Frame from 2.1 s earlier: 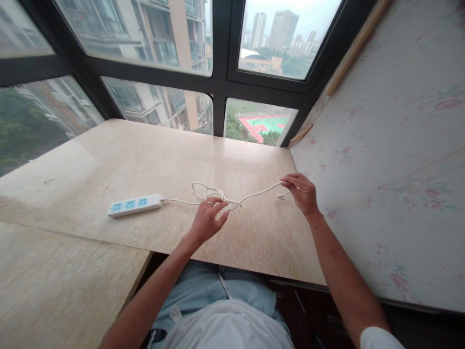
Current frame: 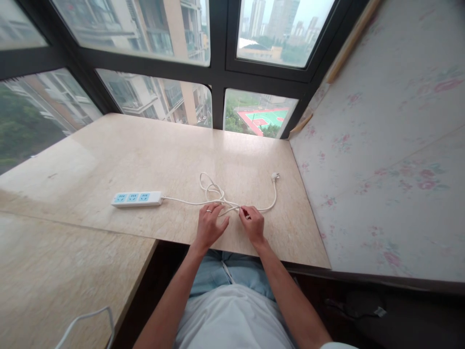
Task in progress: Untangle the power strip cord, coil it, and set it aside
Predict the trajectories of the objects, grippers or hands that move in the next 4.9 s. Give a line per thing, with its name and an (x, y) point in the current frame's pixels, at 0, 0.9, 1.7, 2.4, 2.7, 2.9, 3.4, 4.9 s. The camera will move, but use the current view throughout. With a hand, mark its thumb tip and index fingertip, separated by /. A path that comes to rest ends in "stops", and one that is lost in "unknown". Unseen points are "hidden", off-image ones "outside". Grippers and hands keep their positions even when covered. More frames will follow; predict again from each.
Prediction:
white power strip with cord: (137, 199) (135, 202) (138, 199) (140, 199) (156, 199) (134, 196) (139, 197) (138, 199)
left hand: (228, 216)/(226, 207) (216, 223)/(222, 211) (204, 235)/(208, 224) (186, 218)/(191, 213) (131, 173)/(112, 169) (143, 153)/(135, 150) (157, 209)/(154, 206) (194, 210)/(192, 208)
right hand: (242, 210)/(239, 208) (244, 209)/(242, 207) (246, 206)/(244, 206) (246, 207)/(246, 206) (246, 208)/(246, 208) (246, 209)/(245, 208) (247, 207)/(246, 204) (237, 202)/(233, 199)

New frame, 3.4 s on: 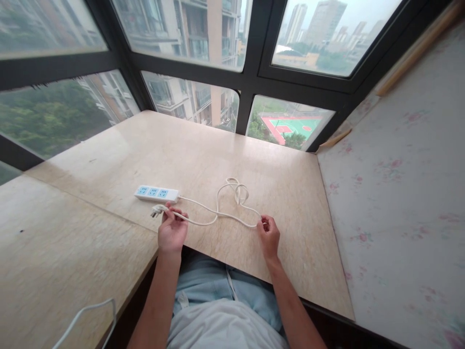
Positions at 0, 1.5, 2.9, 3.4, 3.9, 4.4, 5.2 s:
white power strip with cord: (157, 194) (156, 196) (148, 193) (141, 190) stops
left hand: (172, 207)/(168, 204) (205, 216)/(204, 212) (200, 201)/(201, 204) (196, 199)/(192, 199) (257, 213)/(254, 201) (246, 207)/(247, 209) (216, 203)/(219, 205)
right hand: (260, 221)/(260, 218) (251, 216)/(247, 211) (295, 183)/(299, 184) (294, 212)/(294, 216) (276, 237)/(274, 236) (302, 232)/(297, 234) (314, 219)/(310, 221)

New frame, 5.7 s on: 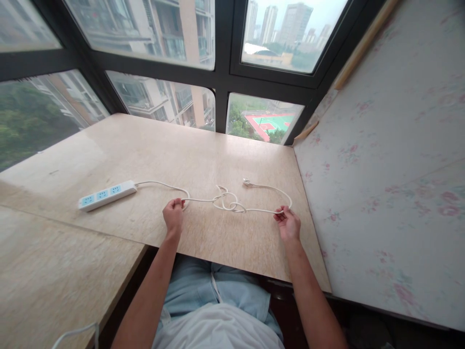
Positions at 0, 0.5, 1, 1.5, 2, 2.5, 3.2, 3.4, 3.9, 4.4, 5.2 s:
left hand: (180, 199)/(183, 201) (203, 210)/(204, 204) (232, 218)/(235, 218) (232, 217)/(233, 220) (228, 215)/(230, 216) (218, 217)/(222, 212) (230, 224)/(231, 225) (228, 222)/(230, 223) (209, 217)/(212, 216) (234, 227)/(232, 229) (199, 246)/(207, 235)
right hand: (284, 206)/(281, 208) (275, 215)/(276, 217) (272, 220)/(269, 233) (237, 215)/(236, 213) (241, 214)/(240, 213) (239, 216)/(239, 218) (238, 219)/(239, 221) (240, 218)/(241, 221) (243, 218)/(244, 221) (246, 217)/(246, 219) (246, 214)/(246, 216)

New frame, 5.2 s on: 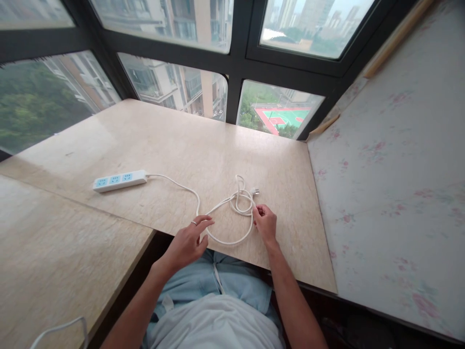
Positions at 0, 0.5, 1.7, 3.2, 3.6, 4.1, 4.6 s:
left hand: (205, 235)/(214, 225) (248, 222)/(247, 224) (226, 228)/(228, 228) (238, 238)/(245, 238) (249, 230)/(249, 229) (229, 198)/(225, 193) (214, 179)/(218, 181)
right hand: (253, 207)/(252, 210) (255, 209)/(253, 211) (255, 207)/(255, 211) (262, 204)/(259, 208) (261, 206)/(260, 204) (256, 205)/(259, 199) (241, 215)/(240, 205)

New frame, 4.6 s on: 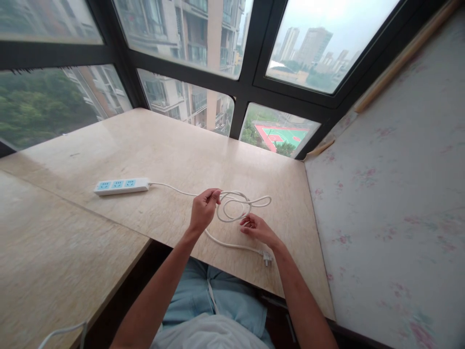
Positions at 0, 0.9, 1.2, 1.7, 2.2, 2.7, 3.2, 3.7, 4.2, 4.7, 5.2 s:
left hand: (219, 191)/(222, 194) (198, 187)/(203, 188) (188, 188)/(193, 190) (165, 191)/(170, 194) (175, 202)/(180, 203) (201, 197)/(206, 188) (224, 207)/(218, 210) (232, 201)/(231, 205) (229, 205)/(228, 210) (230, 207)/(230, 212) (202, 218)/(201, 214)
right hand: (241, 229)/(240, 219) (208, 206)/(211, 198) (222, 193)/(221, 195) (283, 173)/(285, 172) (297, 165)/(302, 163) (278, 201)/(277, 196) (271, 247)/(268, 251) (267, 233)/(258, 229) (262, 204)/(261, 201) (243, 204)/(241, 209) (246, 210)/(244, 216)

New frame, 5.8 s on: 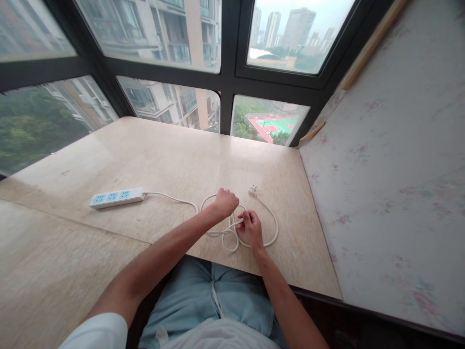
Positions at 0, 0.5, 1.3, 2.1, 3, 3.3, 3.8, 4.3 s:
left hand: (233, 211)/(234, 209) (187, 177)/(187, 182) (240, 219)/(236, 217) (174, 196)/(175, 201) (221, 168)/(228, 178) (218, 187)/(211, 195) (221, 232)/(218, 222) (225, 243)/(224, 249)
right hand: (245, 210)/(242, 216) (256, 210)/(253, 214) (255, 209)/(252, 215) (260, 208)/(257, 213) (253, 212)/(252, 213) (253, 212)/(251, 214) (249, 215)/(248, 214) (240, 217)/(238, 215)

